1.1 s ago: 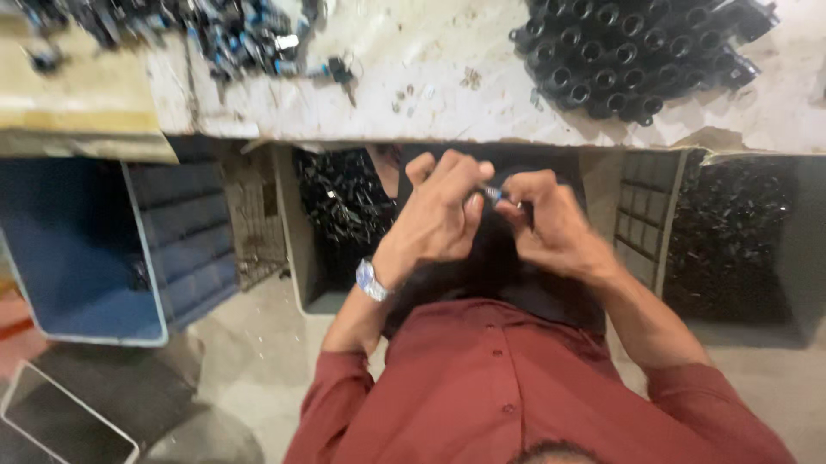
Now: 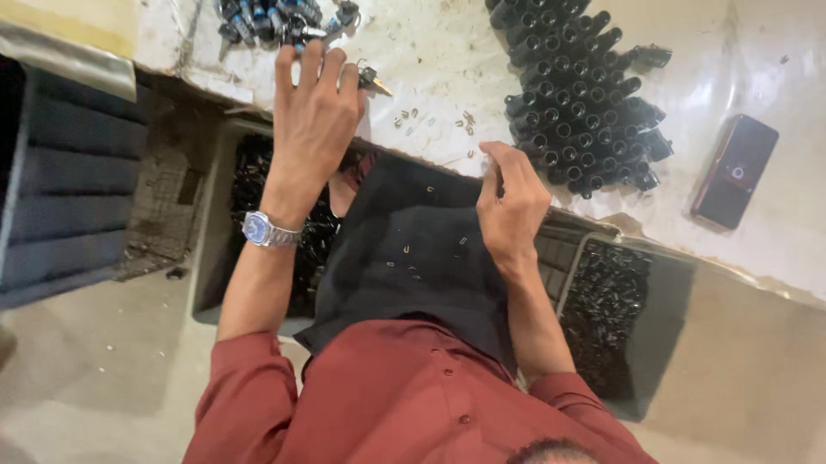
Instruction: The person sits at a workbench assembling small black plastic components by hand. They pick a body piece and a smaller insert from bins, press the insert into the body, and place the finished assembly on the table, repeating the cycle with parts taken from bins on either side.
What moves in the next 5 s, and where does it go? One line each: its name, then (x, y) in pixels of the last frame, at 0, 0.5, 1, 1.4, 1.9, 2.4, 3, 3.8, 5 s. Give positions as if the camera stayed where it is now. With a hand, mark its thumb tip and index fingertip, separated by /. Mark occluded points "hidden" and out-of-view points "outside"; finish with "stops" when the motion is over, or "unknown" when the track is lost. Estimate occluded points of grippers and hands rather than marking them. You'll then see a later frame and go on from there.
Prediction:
blue-banded lock cylinder with key: (365, 79) (348, 90) (350, 96) (445, 217) (477, 242) (553, 235) (469, 239) hidden hidden
black tubular lock housing: hidden hidden hidden hidden hidden (511, 116) (454, 235) hidden hidden
left hand: (351, 90)/(342, 75) (342, 105)/(337, 83) (342, 115)/(338, 96) (438, 199)/(450, 212) (464, 245)/(462, 241) (514, 125)/(517, 97) (445, 234)/(469, 189) (311, 176)/(331, 156) (469, 230)/(467, 220)
right hand: (488, 161)/(485, 143) (491, 191)/(487, 182) (461, 207)/(465, 200) (474, 220)/(487, 215) (479, 242)/(486, 223) (530, 239)/(522, 222) (462, 259)/(465, 251) (446, 178)/(471, 134) (480, 229)/(490, 215)

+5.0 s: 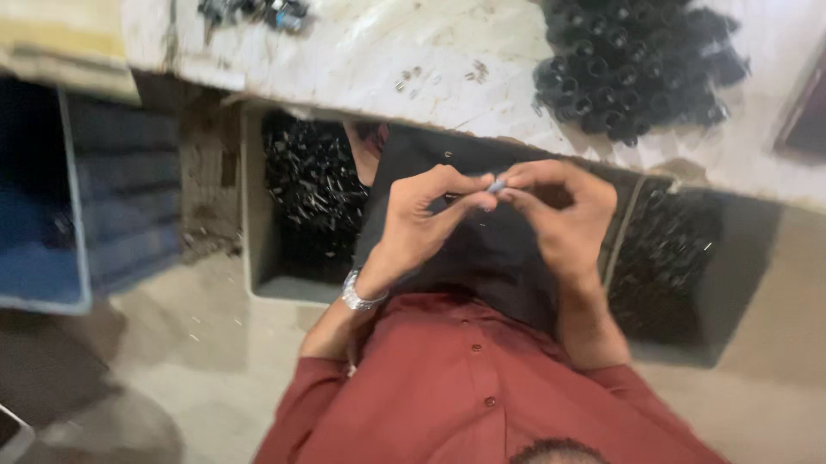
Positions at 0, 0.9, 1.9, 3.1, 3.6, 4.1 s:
blue-banded lock cylinder with key: (493, 188) (524, 188) hidden hidden hidden hidden
blue-banded lock cylinder with key: hidden hidden hidden (490, 170) (508, 172) (612, 193)
left hand: (488, 194)/(486, 183) (490, 186)/(493, 135) outside (495, 175)/(485, 154) (487, 185)/(494, 163) (547, 159)/(550, 130)
right hand: (502, 191)/(511, 174) (530, 199)/(532, 187) (463, 147)/(483, 89) (525, 177)/(530, 164) (516, 182)/(525, 173) (617, 195)/(611, 185)

